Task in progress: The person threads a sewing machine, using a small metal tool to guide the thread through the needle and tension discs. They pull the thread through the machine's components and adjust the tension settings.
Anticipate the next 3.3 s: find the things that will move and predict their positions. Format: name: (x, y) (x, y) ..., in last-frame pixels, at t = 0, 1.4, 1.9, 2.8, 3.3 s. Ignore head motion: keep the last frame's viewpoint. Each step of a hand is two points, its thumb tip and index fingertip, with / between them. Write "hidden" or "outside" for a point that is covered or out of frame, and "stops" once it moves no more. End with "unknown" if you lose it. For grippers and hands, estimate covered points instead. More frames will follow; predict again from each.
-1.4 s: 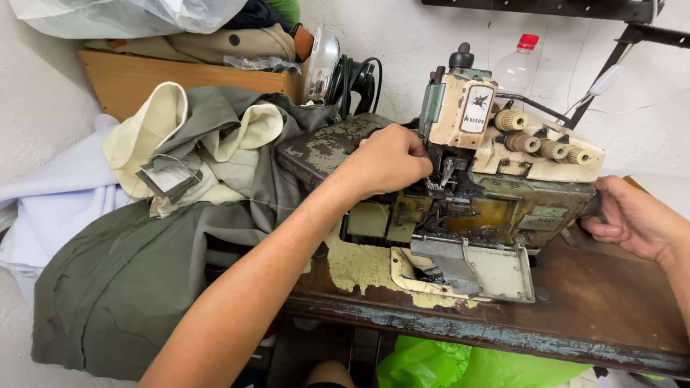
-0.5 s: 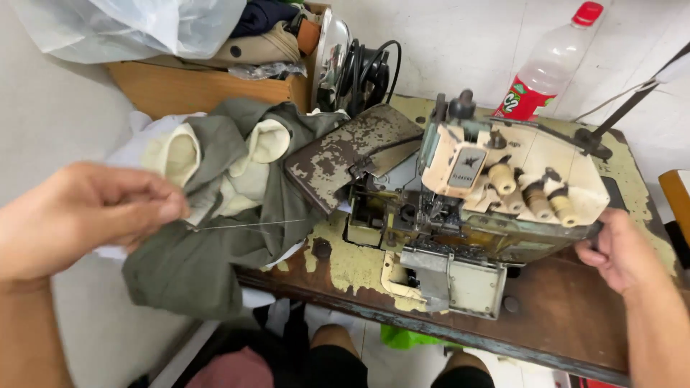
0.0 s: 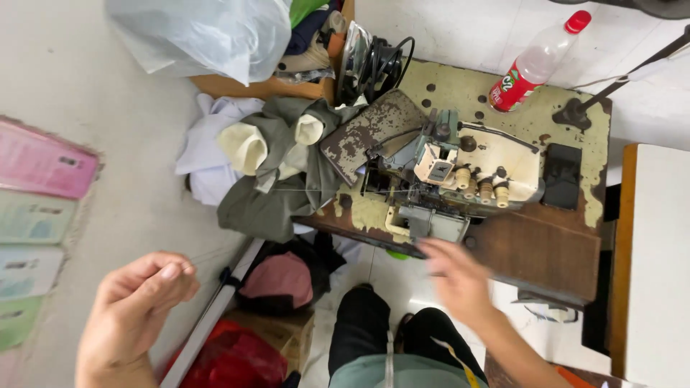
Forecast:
metal tweezers: hidden outside outside (683, 304) (675, 314)
white sewing thread: (296, 191) (273, 211) hidden hidden hidden
left hand: (170, 271)/(190, 272) (224, 227)/(232, 241) (316, 241)/(316, 224) (355, 204)/(350, 208) (285, 110)/(285, 119)
right hand: (438, 266)/(424, 275) outside outside (687, 321)/(689, 309) (609, 277)/(627, 261)

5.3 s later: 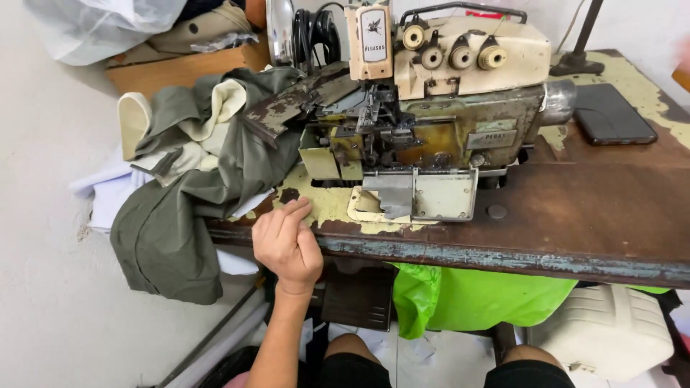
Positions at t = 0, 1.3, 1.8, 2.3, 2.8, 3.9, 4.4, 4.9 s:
metal tweezers: hidden (586, 68) (580, 72) (589, 72) (618, 73) (591, 88) (599, 125) (531, 171)
left hand: (299, 221)/(313, 207) (375, 144)/(367, 162) (352, 166)/(356, 177) (325, 203)/(331, 210) (344, 212)/(348, 218) (347, 217)/(352, 222) (343, 234)/(352, 241) (318, 243)/(325, 247)

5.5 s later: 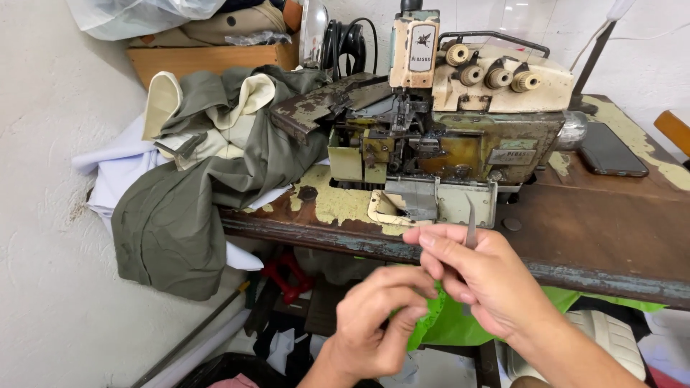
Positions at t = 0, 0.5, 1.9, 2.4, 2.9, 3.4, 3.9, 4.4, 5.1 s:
metal tweezers: (471, 232) hidden outside outside hidden hidden hidden hidden hidden
white sewing thread: (431, 269) hidden outside outside (391, 262) (370, 279) (397, 268) (414, 232) (425, 226)
left hand: (412, 299)/(418, 298) (448, 239)/(450, 240) (554, 261)/(552, 270) (542, 295)/(545, 297) (378, 264)/(385, 265) (346, 265)/(348, 255) (394, 263)/(396, 260) (404, 201)/(408, 205) (412, 192)/(411, 194)
right hand: (427, 241)/(405, 241) (600, 352)/(575, 353) outside outside/(684, 244) (398, 264)/(396, 277) (379, 274)/(385, 289) (398, 259)/(396, 276) (416, 203)/(407, 203) (414, 193)/(401, 197)

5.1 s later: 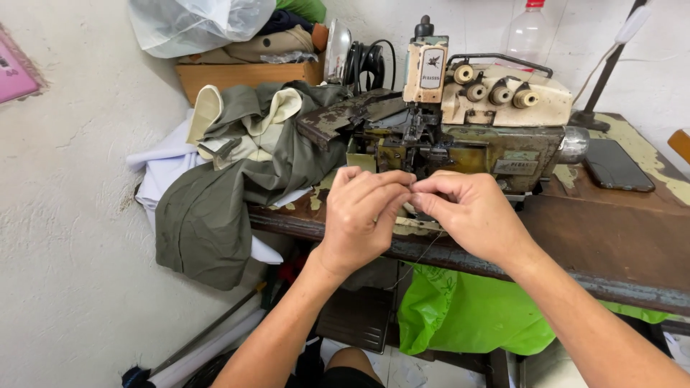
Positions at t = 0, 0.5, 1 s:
white sewing thread: (423, 221) (435, 213) (436, 202)
left hand: (411, 190)/(410, 192) (414, 201)/(408, 203) (415, 182)/(417, 169)
right hand: (414, 193)/(403, 196) (424, 191)/(422, 196) (435, 171)/(428, 174)

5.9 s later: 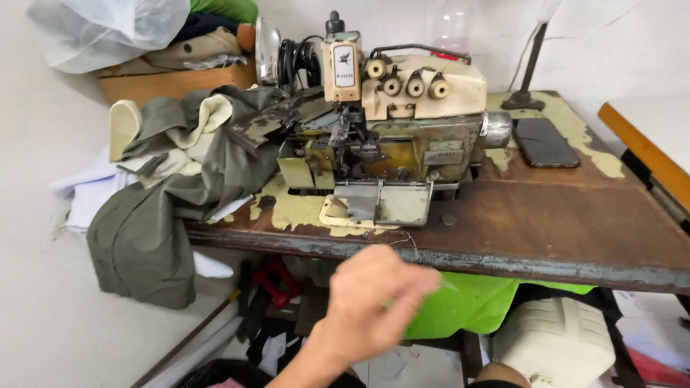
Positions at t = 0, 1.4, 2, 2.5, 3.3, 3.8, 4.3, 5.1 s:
metal tweezers: hidden hidden hidden outside hidden hidden (378, 218) (372, 220)
white sewing thread: (408, 244) (416, 292) (395, 266) (358, 263) (343, 240) (347, 233) (357, 195) (354, 198)
silver sewing machine handwheel: (496, 129) (496, 129) (496, 129) (496, 129) (480, 134) (483, 131) stops
left hand: (427, 283)/(439, 282) (405, 288)/(406, 292) (391, 262)/(399, 276) (356, 238)/(361, 239) (334, 230)/(345, 232) (334, 222)/(347, 222) (340, 204)/(354, 196) (350, 201)/(361, 190)
right hand: (590, 246)/(559, 261) (427, 295)/(431, 301) (403, 265)/(402, 268) outside (498, 102)/(483, 140) (494, 90)/(495, 124) (394, 229)/(384, 203) (385, 226)/(377, 213)

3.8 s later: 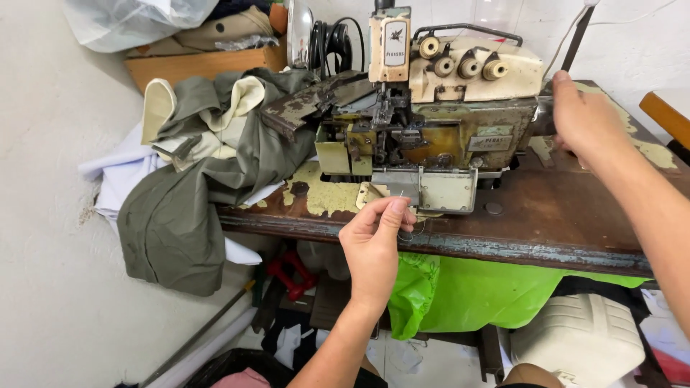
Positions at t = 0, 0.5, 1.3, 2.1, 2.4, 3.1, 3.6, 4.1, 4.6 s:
metal tweezers: hidden (469, 192) (459, 195) (423, 138) stops
white sewing thread: (412, 213) (421, 175) (418, 178) (404, 161) (401, 163) stops
left hand: (399, 202)/(411, 203) (404, 184)/(417, 177) (416, 181)/(423, 171) (359, 194)/(360, 185) (362, 195)/(365, 192) (363, 198)/(368, 195) (364, 199)/(367, 195) (429, 209)/(401, 181) (423, 195)/(404, 184)
right hand: (563, 71)/(554, 108) (469, 208)/(456, 182) (458, 206)/(449, 192) (436, 148)/(423, 146) (429, 152)/(419, 149) (424, 154)/(423, 156) (423, 153)/(420, 155) (421, 149)/(420, 151) (422, 150)/(421, 149)

